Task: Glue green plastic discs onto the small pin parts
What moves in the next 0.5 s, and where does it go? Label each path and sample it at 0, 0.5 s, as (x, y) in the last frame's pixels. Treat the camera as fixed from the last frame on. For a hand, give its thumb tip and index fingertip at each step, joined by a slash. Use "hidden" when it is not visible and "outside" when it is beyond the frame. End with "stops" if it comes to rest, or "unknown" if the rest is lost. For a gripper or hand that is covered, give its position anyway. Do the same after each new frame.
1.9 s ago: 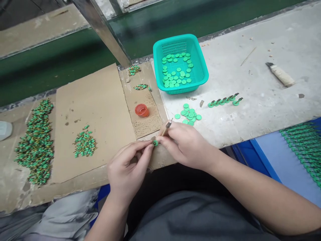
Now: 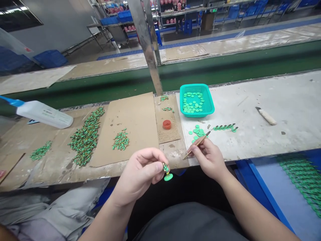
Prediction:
wooden glue applicator stick: (197, 145) (213, 158)
small green and gold pin part: (166, 169) (190, 142)
green plastic disc: (169, 177) (193, 146)
left hand: (171, 163)/(166, 166) (192, 144)/(185, 143)
right hand: (193, 146)/(194, 149) (208, 157)/(208, 159)

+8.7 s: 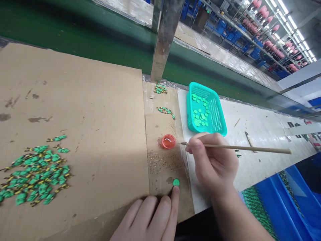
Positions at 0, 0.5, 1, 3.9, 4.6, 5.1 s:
wooden glue applicator stick: (236, 148) (212, 152) (231, 224) (245, 190) (236, 216) (233, 212)
right hand: (189, 141)/(190, 151) (188, 150)/(189, 159) (197, 198)/(189, 195) (200, 173)/(199, 180) (193, 190)/(189, 196) (193, 189)/(188, 196)

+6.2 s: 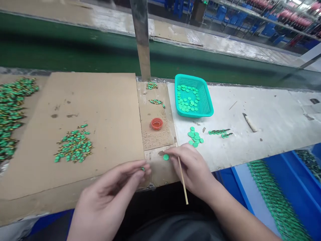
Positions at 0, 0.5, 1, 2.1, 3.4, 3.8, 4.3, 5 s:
wooden glue applicator stick: (182, 175) (203, 151) (198, 145) (196, 144) (172, 139) (169, 140) (166, 139) (179, 146)
small green and gold pin part: (143, 169) (154, 161) (167, 155) (170, 152) hidden hidden hidden hidden
left hand: (142, 172)/(143, 166) (157, 162)/(145, 161) (164, 154)/(162, 161) (168, 157)/(170, 160) (164, 156)/(168, 159) (164, 156)/(168, 159) (164, 156)/(168, 159) (166, 157)/(167, 162)
right hand: (177, 159)/(165, 155) (202, 153)/(204, 150) (195, 148)/(191, 152) (194, 148)/(187, 149) (174, 148)/(169, 152) (172, 148)/(165, 150) (171, 149)/(165, 149) (176, 152)/(172, 155)

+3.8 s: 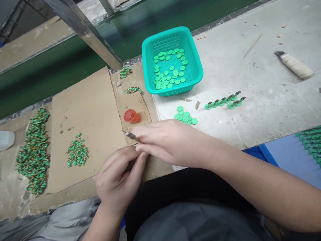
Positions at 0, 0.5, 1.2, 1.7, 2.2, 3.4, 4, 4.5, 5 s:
wooden glue applicator stick: (132, 137) (127, 137) (148, 141) (148, 152) (181, 132) (235, 182) (282, 183) (230, 183) (226, 179)
left hand: (142, 153)/(144, 157) (141, 153)/(145, 156) (143, 154)/(144, 160) (143, 159)/(144, 164) (140, 154)/(144, 158) (198, 129)/(196, 132) (236, 98)/(226, 102) (254, 220)/(223, 225) (167, 138)/(176, 135)
right hand: (137, 147)/(130, 150) (137, 147)/(129, 149) (142, 150)/(137, 155) (142, 158)/(151, 165) (165, 137)/(169, 146) (226, 180)/(222, 185) (273, 183)/(264, 186) (256, 199)/(249, 192) (203, 163)/(210, 177)

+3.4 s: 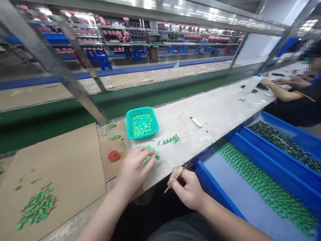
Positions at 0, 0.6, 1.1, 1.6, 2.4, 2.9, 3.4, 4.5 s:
wooden glue applicator stick: (175, 179) (195, 175) (170, 178) (168, 176) (144, 158) (121, 138) (119, 141) (115, 147)
green plastic disc: hidden hidden hidden (149, 165) (125, 186) stops
left hand: (154, 154)/(155, 158) (172, 139)/(171, 141) (177, 188)/(171, 206) (141, 169)/(147, 166) (118, 201)/(123, 194) (116, 204)/(123, 193) (118, 207)/(126, 202) (120, 208)/(127, 201)
right hand: (170, 179)/(170, 185) (191, 176)/(191, 180) (177, 179)/(171, 174) (158, 172)/(163, 179) (134, 159)/(127, 160) (109, 147)/(111, 149) (106, 150)/(112, 154) (104, 155)/(113, 160)

